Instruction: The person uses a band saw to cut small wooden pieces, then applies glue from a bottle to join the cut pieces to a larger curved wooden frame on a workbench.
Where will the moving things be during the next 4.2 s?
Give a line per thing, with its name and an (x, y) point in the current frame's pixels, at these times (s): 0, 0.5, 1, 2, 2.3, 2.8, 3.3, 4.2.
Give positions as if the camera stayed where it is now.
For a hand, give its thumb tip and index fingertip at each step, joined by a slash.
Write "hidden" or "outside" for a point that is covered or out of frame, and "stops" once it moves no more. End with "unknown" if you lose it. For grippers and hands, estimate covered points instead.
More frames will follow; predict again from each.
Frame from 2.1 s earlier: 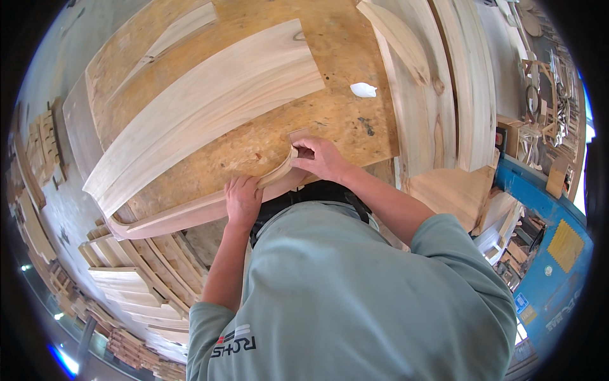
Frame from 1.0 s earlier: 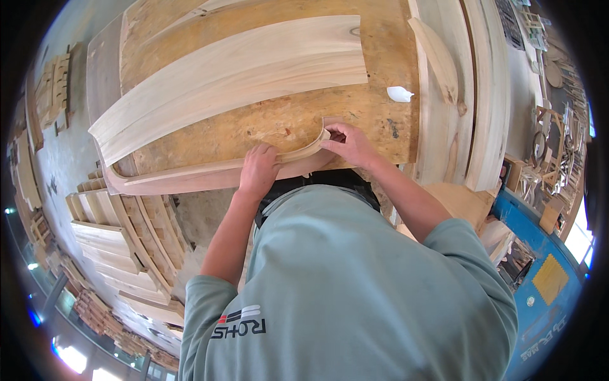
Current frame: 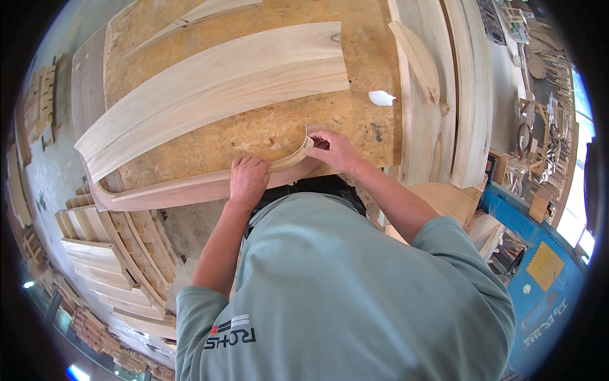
left hand: (267, 172)/(268, 166) (267, 173)/(267, 167) (267, 171)/(267, 166) (279, 172)/(271, 163) (292, 168)/(286, 160) (290, 164)/(289, 158) (290, 163)/(289, 160) (264, 176)/(260, 163)

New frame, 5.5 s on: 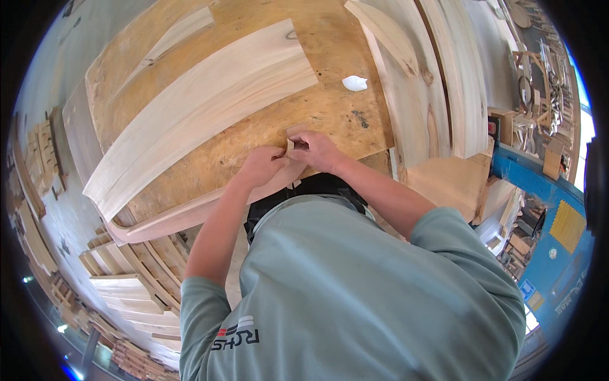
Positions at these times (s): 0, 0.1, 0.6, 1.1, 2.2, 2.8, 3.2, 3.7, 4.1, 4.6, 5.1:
narrow curved wooden strip: (287, 153) (287, 152) (284, 155) (286, 156) (285, 164) (285, 163) (281, 165) (283, 162) (277, 162) stops
left hand: (283, 163)/(279, 158) (285, 163)/(279, 161) (280, 165)/(279, 154) (282, 167)/(282, 154) (273, 167)/(278, 162) (267, 180)/(270, 173) (252, 181)/(249, 180) (277, 170)/(272, 167) (268, 172)/(269, 166) (262, 173)/(262, 168) (268, 169)/(269, 165)
right hand: (291, 155)/(292, 141) (290, 155)/(291, 141) (294, 157)/(289, 142) (290, 164)/(291, 146) (291, 154)/(295, 146) (291, 153)/(296, 145) (292, 153)/(295, 144) (287, 155)/(292, 147) (282, 156)/(287, 148) (287, 154)/(291, 144) (347, 85)/(358, 73)

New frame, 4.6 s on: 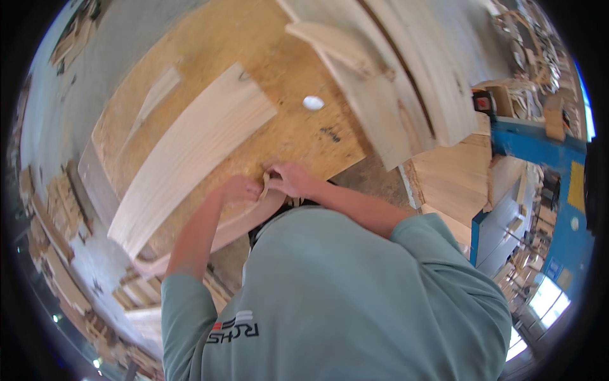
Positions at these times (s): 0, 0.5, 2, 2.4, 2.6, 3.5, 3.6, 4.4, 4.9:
white glue bottle: (313, 103) (317, 99) (283, 190) (277, 202) (270, 211) (285, 216) (298, 207) (320, 127) (320, 126)
left hand: (255, 202)/(255, 197) (258, 197)/(260, 193) (257, 192)/(261, 183) (258, 191)/(258, 188) (259, 191)/(256, 189) (261, 190)/(257, 186) (260, 190)/(256, 186) (259, 195)/(254, 190) (263, 192)/(259, 185)
right hand: (271, 181)/(274, 171) (312, 104)/(322, 90) (281, 190)/(288, 190) (276, 204)/(284, 202) (269, 212)/(277, 209) (286, 212)/(289, 203) (298, 201)/(301, 191) (316, 131)/(326, 115) (297, 185)/(305, 182)

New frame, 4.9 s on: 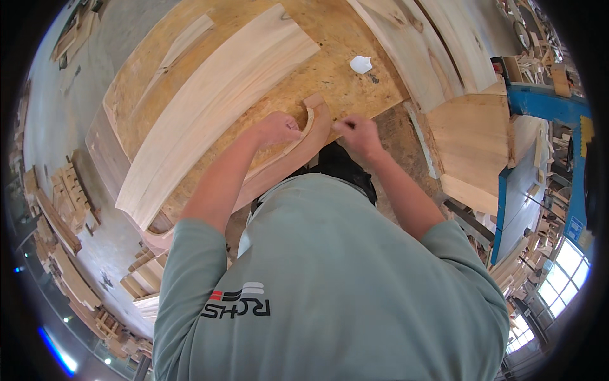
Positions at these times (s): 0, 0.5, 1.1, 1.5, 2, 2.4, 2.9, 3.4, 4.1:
left hand: (299, 137)/(293, 132) (303, 135)/(293, 132) (304, 140)/(296, 135) (303, 136)/(291, 135) (299, 133)/(294, 129) (299, 134)/(292, 130) (296, 136)/(284, 134) (296, 142)/(279, 139) (301, 139)/(288, 132)
right hand: (336, 127)/(343, 126) (301, 144)/(316, 141) (304, 146)/(318, 144) (301, 143)/(314, 141) (341, 169)/(351, 176) (347, 174)/(354, 185) (307, 130)/(332, 126) (300, 129)/(330, 119) (302, 129)/(334, 116)

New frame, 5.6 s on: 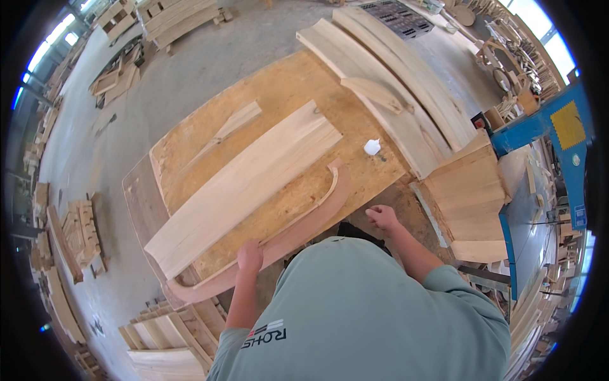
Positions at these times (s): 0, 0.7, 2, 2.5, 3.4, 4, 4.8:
left hand: (260, 247)/(258, 241) (255, 232)/(250, 226) unknown
right hand: (367, 209)/(367, 214) (375, 247)/(379, 248) (399, 285)/(399, 287) (405, 284)/(404, 284) (439, 310)/(436, 310) (458, 334)/(454, 334) (533, 212)/(533, 209)

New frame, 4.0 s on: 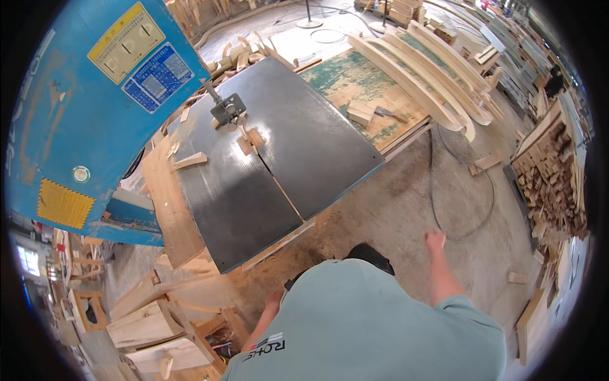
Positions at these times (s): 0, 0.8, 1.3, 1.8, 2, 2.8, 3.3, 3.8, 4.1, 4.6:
wide curved wooden offcut: (243, 129) (243, 129) (251, 107) (318, 235) (299, 337) outside outside stops
left hand: (274, 295)/(276, 300) (328, 318)/(332, 322) (346, 308)/(352, 311) (328, 317)/(332, 316) (315, 344)/(311, 342) outside outside stops
right hand: (420, 230)/(418, 234) (243, 123)/(240, 120) (261, 103)/(259, 103) (323, 208)/(320, 207) (295, 304)/(293, 303) outside outside outside stops

